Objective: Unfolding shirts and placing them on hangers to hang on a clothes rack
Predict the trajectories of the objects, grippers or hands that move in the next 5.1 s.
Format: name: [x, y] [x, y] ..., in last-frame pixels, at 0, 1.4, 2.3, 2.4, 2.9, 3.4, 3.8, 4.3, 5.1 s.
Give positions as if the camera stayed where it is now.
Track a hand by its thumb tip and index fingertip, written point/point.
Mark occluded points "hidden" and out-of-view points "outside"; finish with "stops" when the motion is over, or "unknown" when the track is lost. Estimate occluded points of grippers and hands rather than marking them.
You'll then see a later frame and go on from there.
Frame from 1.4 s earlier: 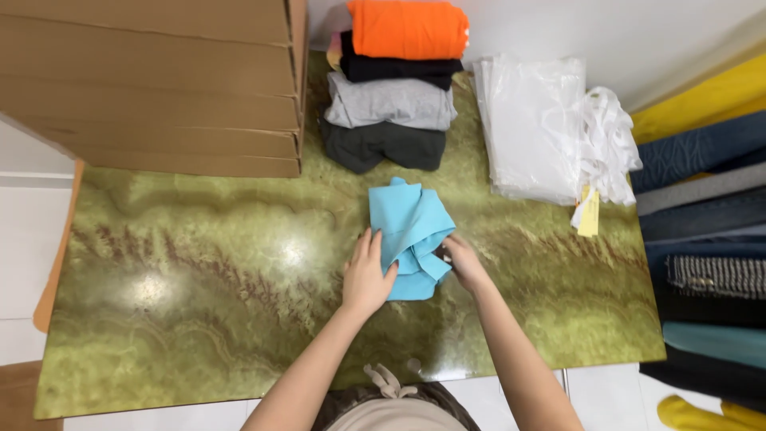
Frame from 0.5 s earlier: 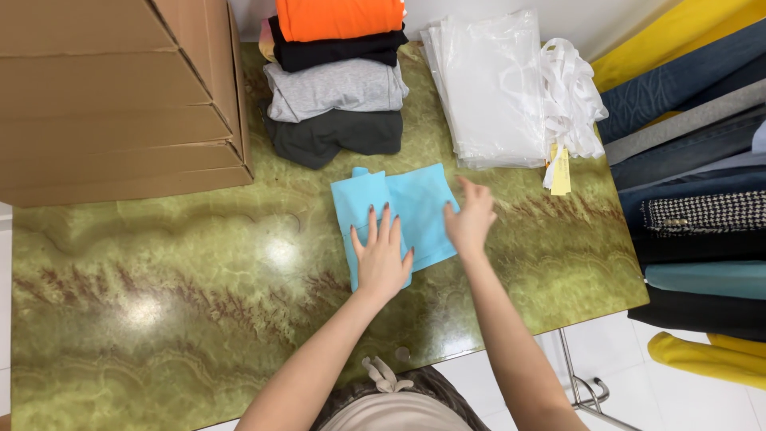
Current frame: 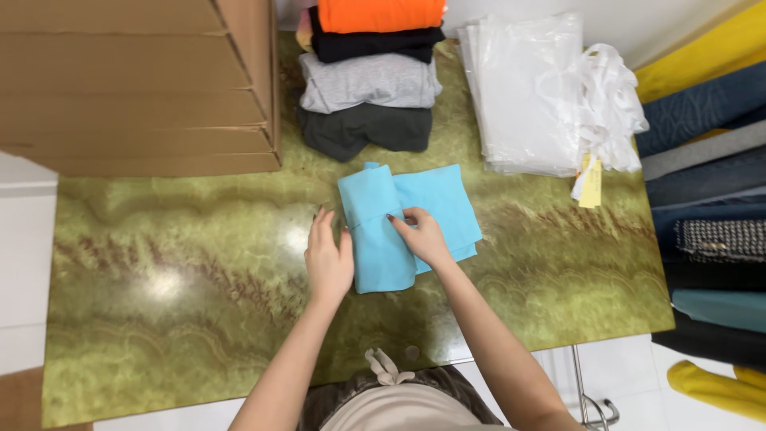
light blue polo shirt: [405, 225] [357, 239] [317, 244] [313, 245] [312, 251] [297, 259] [297, 264] [277, 270] [238, 279]
left hand: [344, 230]/[335, 213] [223, 291]/[188, 273] [166, 288]/[119, 290] [189, 286]/[147, 283] [236, 290]/[227, 291] [174, 357]/[159, 361] [238, 307]/[249, 323] [182, 415]/[188, 416] [166, 393]/[171, 387]
right hand: [389, 218]/[398, 214] [402, 240]/[410, 212] [370, 230]/[383, 207] [351, 229]/[361, 210] [283, 225]/[294, 214] [272, 234]/[272, 230] [274, 255]/[240, 246] [238, 184]/[229, 182] [206, 122]/[222, 136]

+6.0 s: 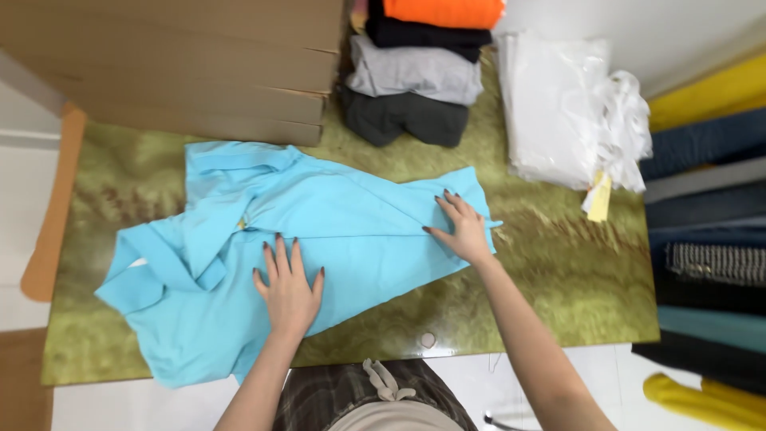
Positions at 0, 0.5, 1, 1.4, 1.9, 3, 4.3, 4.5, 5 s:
light blue polo shirt: [293, 245] [319, 272] [332, 288] [337, 305] [350, 300] [350, 263] [345, 280] [353, 288] [430, 358]
left hand: [318, 271]/[295, 245] [348, 306]/[330, 272] [364, 327]/[349, 293] [358, 349]/[339, 319] [305, 320]/[281, 299] [215, 275]/[181, 259] [254, 226]/[246, 227] [280, 248]/[270, 245] [347, 333]/[350, 331]
right hand: [429, 230]/[437, 201] [465, 299]/[474, 298] [436, 278]/[445, 270] [441, 326]/[446, 324] [494, 228]/[492, 229] [456, 110]/[463, 103] [336, 198]/[335, 185] [353, 205]/[359, 196] [484, 307]/[484, 298]

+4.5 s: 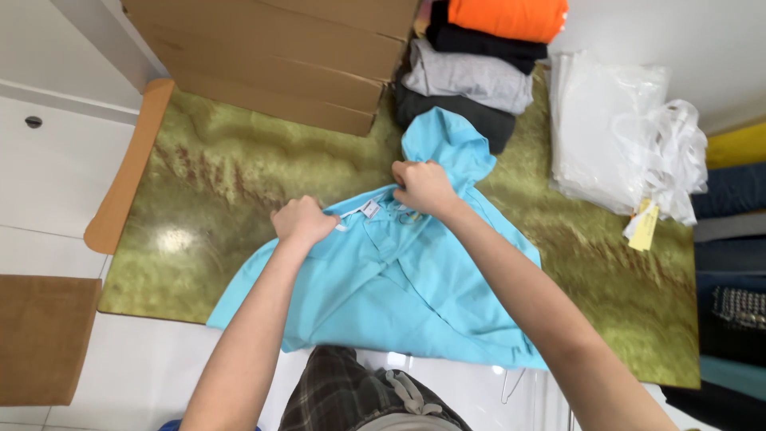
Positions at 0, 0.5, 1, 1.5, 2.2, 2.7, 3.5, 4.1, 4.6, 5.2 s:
light blue polo shirt: [389, 269] [457, 347] outside outside outside outside outside outside outside outside
left hand: [330, 218]/[318, 217] [381, 306]/[384, 305] [507, 410]/[506, 411] outside outside outside outside outside outside outside
right hand: [399, 193]/[406, 184] [519, 303]/[521, 292] outside outside outside outside outside outside outside outside

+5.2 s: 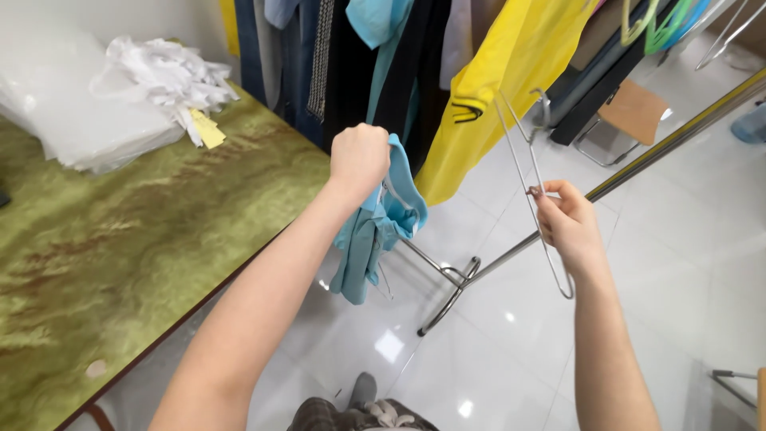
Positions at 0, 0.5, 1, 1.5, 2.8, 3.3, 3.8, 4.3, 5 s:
light blue polo shirt: [376, 227] [304, 278] [250, 305] [252, 312] [239, 314] [261, 297] [271, 305] [301, 314] [341, 327]
silver wire hanger: [535, 198] [493, 278] [446, 297] [337, 267] [312, 225] [256, 252] [261, 240] [326, 256] [350, 258]
left hand: [382, 141]/[375, 153] [302, 190]/[300, 202] [253, 205]/[246, 218] [294, 223]/[282, 243] [294, 218]/[283, 214] [242, 245]/[236, 244] [245, 232]/[235, 232] [315, 250]/[312, 246] [318, 246]/[316, 245]
right hand: [539, 197]/[535, 192] [522, 297]/[513, 315] [498, 331]/[483, 346] [379, 289]/[369, 291] [396, 279]/[391, 268] [424, 243]/[417, 252] [434, 245]/[433, 258] [361, 271]/[361, 292] [441, 286]/[460, 308]

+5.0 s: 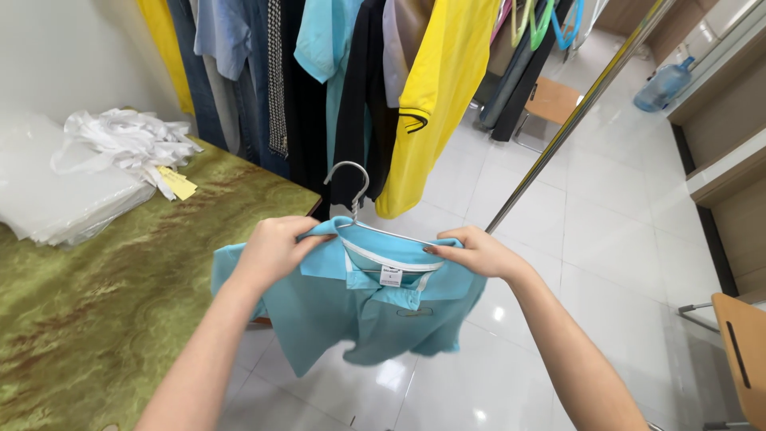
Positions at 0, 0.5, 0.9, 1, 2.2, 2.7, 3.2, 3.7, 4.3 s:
light blue polo shirt: [359, 299] [380, 300] [389, 291] [400, 294] [413, 228] [418, 158] [459, 82] [483, 38] [487, 56]
silver wire hanger: [353, 245] [382, 242] [411, 239] [426, 238] [436, 156] [437, 83] outside outside outside
left hand: [327, 236]/[326, 235] [353, 231]/[349, 236] [326, 220]/[311, 195] [363, 235]/[342, 231] [389, 210]/[394, 208] [391, 134]/[396, 134] [439, 39]/[431, 53] outside outside
right hand: [432, 249]/[450, 263] [410, 246]/[427, 263] [435, 248]/[440, 267] [449, 247]/[440, 266] [459, 168]/[444, 177] outside outside/[513, 7] outside/[529, 11] outside/[531, 15]

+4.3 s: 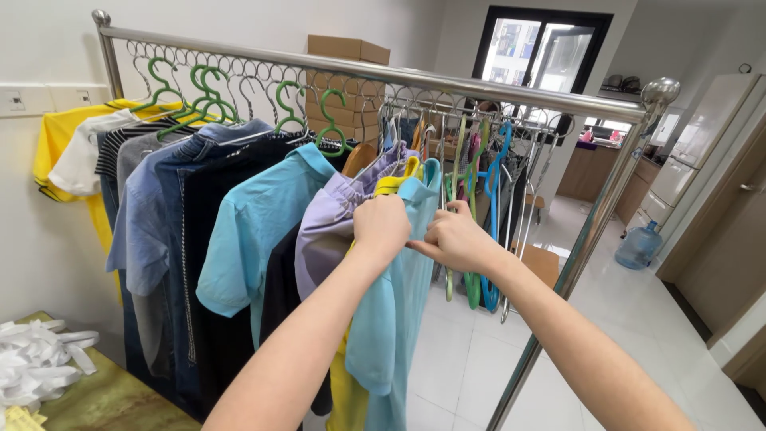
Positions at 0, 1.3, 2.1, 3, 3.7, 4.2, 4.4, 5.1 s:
light blue polo shirt: [393, 305] outside stops
left hand: [394, 213]/[393, 219] outside unknown
right hand: [411, 243]/[441, 257] outside outside outside outside outside outside outside

